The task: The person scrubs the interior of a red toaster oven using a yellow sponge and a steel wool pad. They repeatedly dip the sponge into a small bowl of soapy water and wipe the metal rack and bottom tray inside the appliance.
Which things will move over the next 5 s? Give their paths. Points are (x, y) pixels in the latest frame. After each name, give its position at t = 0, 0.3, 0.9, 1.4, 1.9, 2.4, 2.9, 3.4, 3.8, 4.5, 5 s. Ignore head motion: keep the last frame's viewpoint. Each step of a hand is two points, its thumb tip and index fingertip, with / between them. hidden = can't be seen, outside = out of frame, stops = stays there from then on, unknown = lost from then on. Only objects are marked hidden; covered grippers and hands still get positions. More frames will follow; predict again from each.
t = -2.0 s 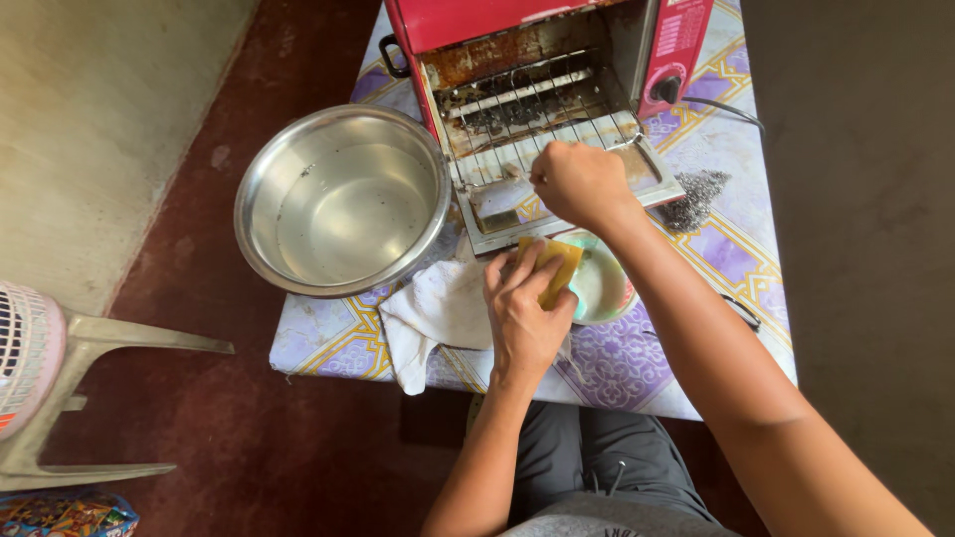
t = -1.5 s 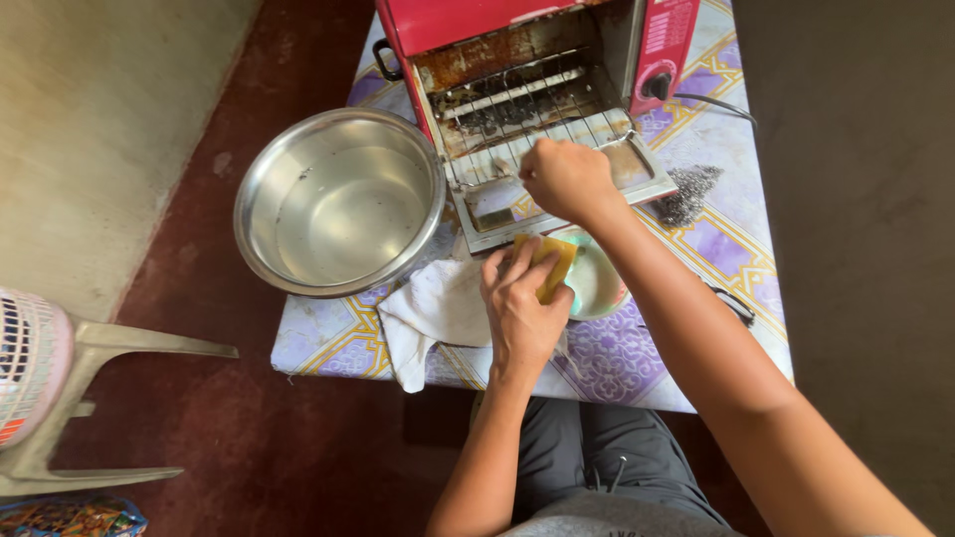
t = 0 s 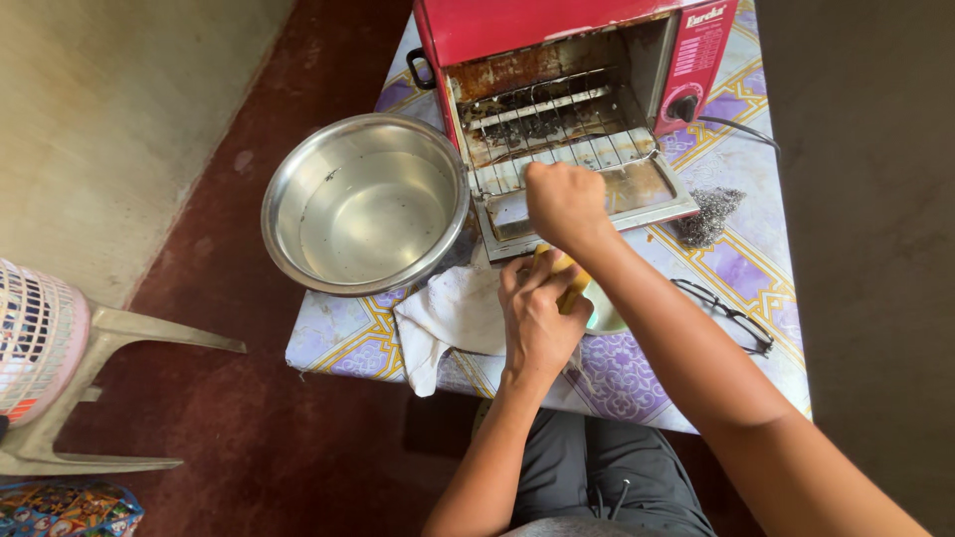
small cleaning brush: hidden (536, 186) (538, 186) (533, 186) (533, 186) (552, 218) (525, 189) (520, 191) (516, 192) (520, 190) (511, 182)
right hand: (552, 198)/(549, 196) (553, 190)/(554, 188) (556, 191)/(558, 198) (551, 192)/(552, 191) (550, 192)/(551, 192) (564, 225)/(568, 214) (539, 188)/(542, 189) (536, 193)/(538, 191) (532, 201)/(528, 202) (534, 193)/(533, 183) (525, 177)/(525, 170)

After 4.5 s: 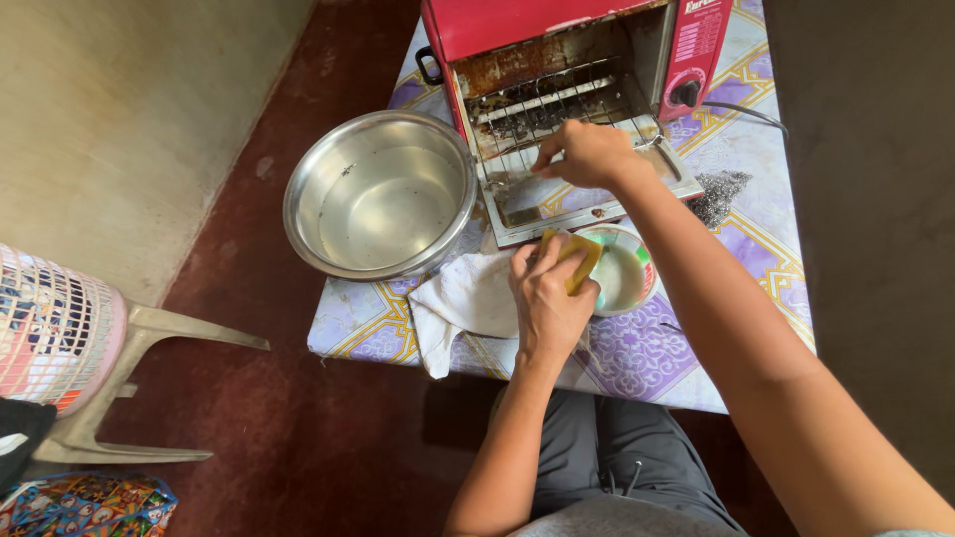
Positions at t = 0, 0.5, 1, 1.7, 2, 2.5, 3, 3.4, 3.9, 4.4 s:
yellow sponge: (576, 257) (578, 255) (576, 259) (565, 259) (571, 256) (560, 250) stops
small cleaning brush: (524, 178) (515, 170) (527, 178) (545, 200) (556, 179) (545, 151) (552, 164) (548, 158) (542, 175) (531, 165)
left hand: (583, 280)/(580, 251) (584, 278)/(580, 249) (584, 280)/(582, 249) (581, 278)/(581, 251) (578, 273)/(574, 246) (567, 268)/(562, 239) stops
right hand: (537, 180)/(536, 170) (528, 165)/(528, 157) (553, 180)/(541, 173) (566, 207)/(549, 194) (577, 184)/(568, 176) (577, 151)/(567, 154) (565, 153)/(568, 151) (571, 154)/(568, 151) (564, 165)/(554, 167) (561, 172)/(551, 169)

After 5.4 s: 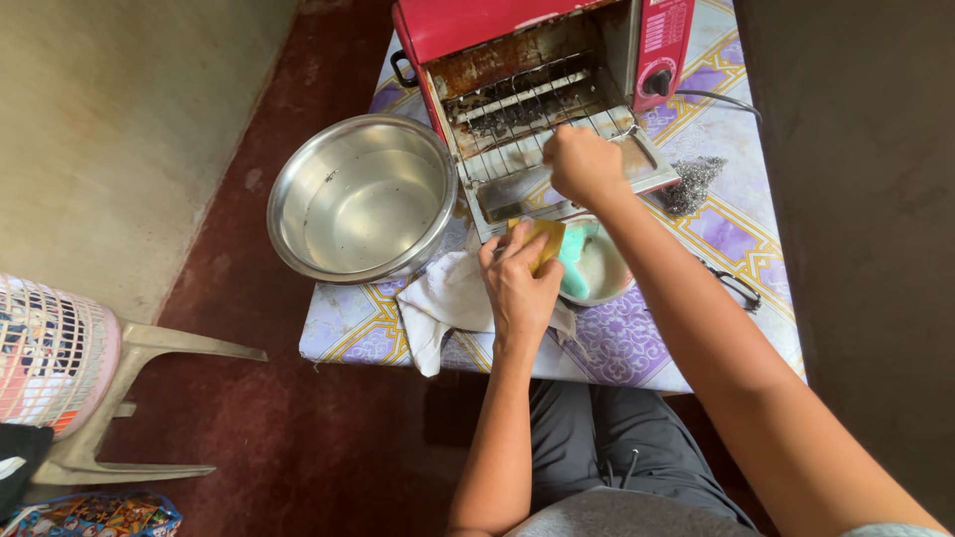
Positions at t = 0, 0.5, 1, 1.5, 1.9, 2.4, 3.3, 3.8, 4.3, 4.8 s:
yellow sponge: (540, 243) (541, 245) (540, 242) (538, 243) (541, 242) (541, 242) (565, 232) (567, 229) (577, 192) (601, 170)
small cleaning brush: (533, 164) (536, 165) (560, 164) (552, 146) (554, 147) (567, 141) (589, 136) (589, 154) (621, 127) (607, 136)
left hand: (548, 261)/(541, 234) (549, 262)/(542, 235) (549, 261)/(542, 234) (549, 262)/(543, 235) (548, 262)/(541, 235) (550, 262)/(543, 235) (573, 254)/(565, 226) (575, 248)/(568, 220) (585, 213)/(578, 187) (610, 188)/(606, 167)
right hand: (562, 162)/(549, 164) (560, 168)/(550, 165) (590, 160)/(573, 157) (585, 164)/(572, 154) (573, 160)/(562, 155) (596, 159)/(590, 154) (612, 153)/(607, 147) (617, 154)/(602, 151) (646, 143)/(635, 133) (631, 146)/(621, 137)

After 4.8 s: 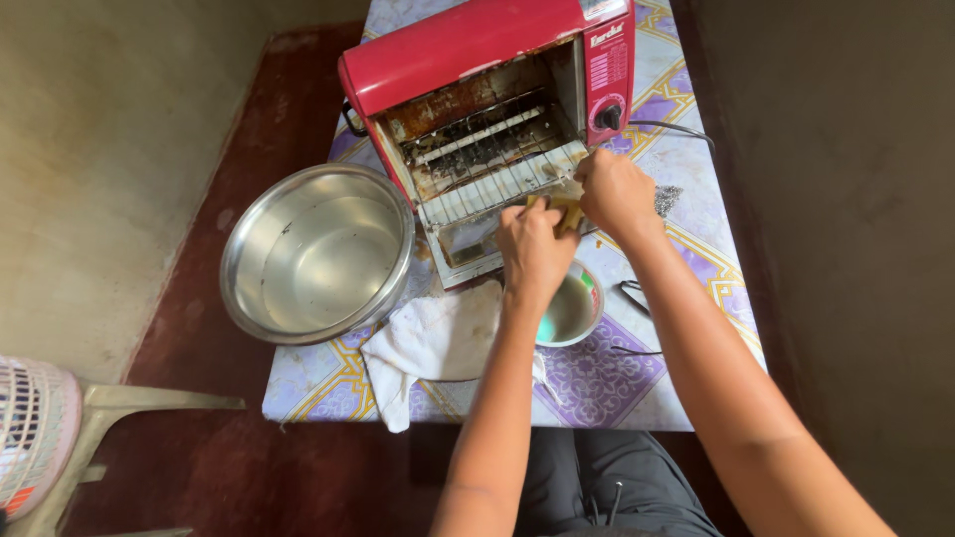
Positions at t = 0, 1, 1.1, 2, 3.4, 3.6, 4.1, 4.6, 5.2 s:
small cleaning brush: (564, 178) (583, 161) (584, 161) (585, 167) (614, 169) (622, 178) (601, 182) (599, 184) (625, 204)
left hand: (568, 231)/(563, 210) (561, 212)/(552, 190) (561, 213)/(553, 191) (561, 213)/(555, 192) (560, 214)/(549, 193) stops
right hand: (588, 186)/(579, 178) (595, 167)/(606, 162) (587, 171)/(597, 164) (583, 173)/(588, 172) (608, 168)/(613, 160) (630, 184)/(634, 171) (623, 204)/(621, 186) (604, 202)/(607, 185) (638, 213)/(634, 195)

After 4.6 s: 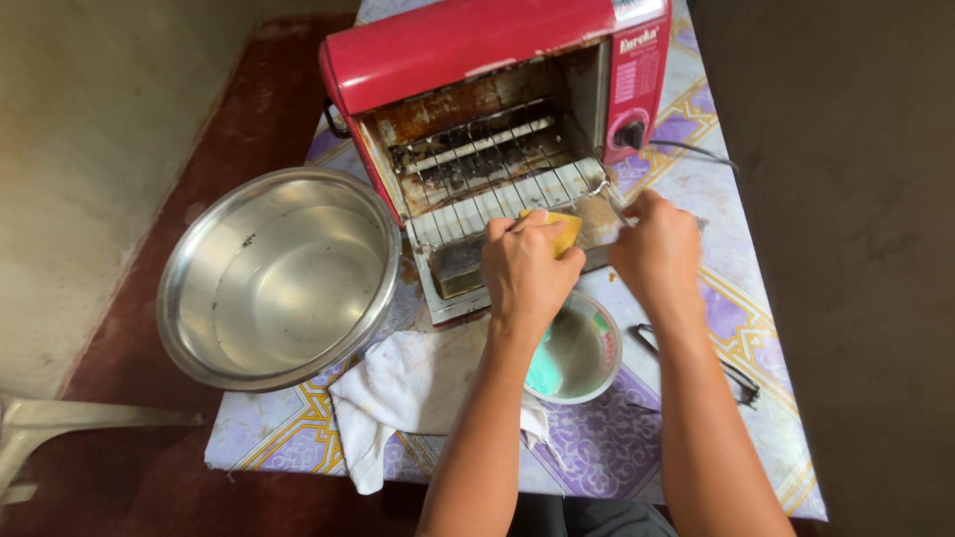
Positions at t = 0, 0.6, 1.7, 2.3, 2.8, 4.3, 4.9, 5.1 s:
yellow sponge: (557, 231) (556, 233) (556, 233) (553, 234) (523, 230) (509, 227) (480, 224) (489, 225)
small cleaning brush: (616, 210) (645, 235) (637, 225) (617, 211) (608, 236) (537, 270) (606, 232) (526, 262)
left hand: (568, 247)/(555, 222) (569, 250)/(557, 224) (568, 251)/(556, 224) (569, 251)/(556, 226) (533, 245)/(520, 217) (519, 237)/(503, 214) (491, 229)/(474, 207) (501, 231)/(485, 209)
right hand: (621, 231)/(625, 211) (660, 246)/(656, 225) (654, 244)/(657, 225) (636, 232)/(637, 214) (628, 245)/(623, 230) (561, 261)/(555, 252) (625, 236)/(616, 226) (559, 265)/(552, 253)

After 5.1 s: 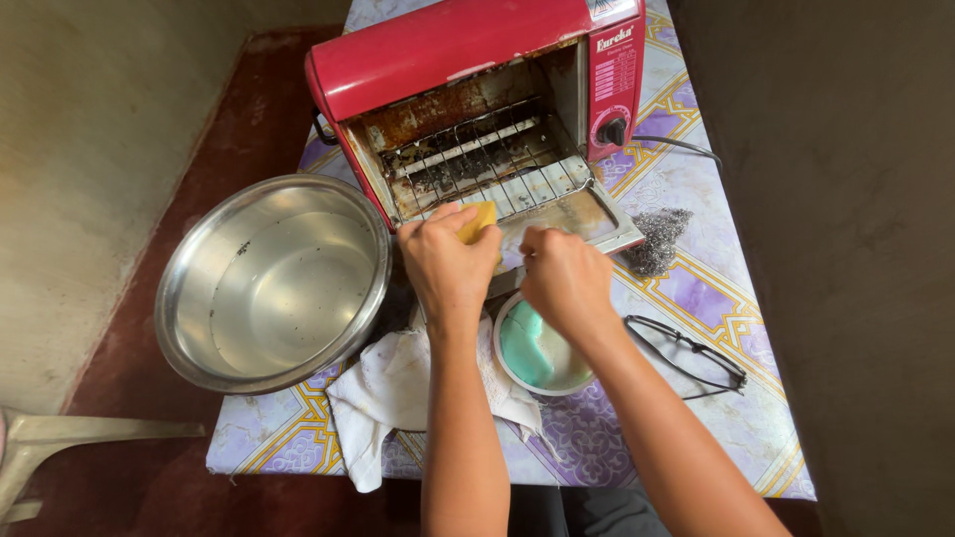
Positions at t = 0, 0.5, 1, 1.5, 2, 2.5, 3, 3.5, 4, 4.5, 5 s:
yellow sponge: (476, 222) (511, 230) (475, 213) (473, 220) (461, 215) (479, 210) (444, 195) (432, 196) (396, 193) (401, 197) (401, 200)
small cleaning brush: (515, 258) (629, 225) (510, 270) (570, 245) (518, 248) (506, 255) (492, 263) (475, 281) (456, 276) (459, 285) (472, 278)
left hand: (488, 228)/(471, 207) (523, 237)/(509, 215) (484, 222)/(468, 197) (481, 223)/(466, 200) (470, 218)/(453, 195) (492, 220)/(475, 195) (456, 208)/(438, 181) (437, 206)/(418, 178) (394, 201)/(373, 175) (400, 204)/(378, 177) (400, 205)/(381, 179)
right hand: (548, 260)/(541, 248) (650, 229)/(644, 221) (544, 275)/(537, 271) (583, 250)/(576, 241) (543, 259)/(533, 235) (520, 260)/(511, 249) (514, 267)/(495, 255) (524, 278)/(493, 271) (497, 294)/(469, 281) (500, 293)/(481, 282) (505, 283)/(493, 273)

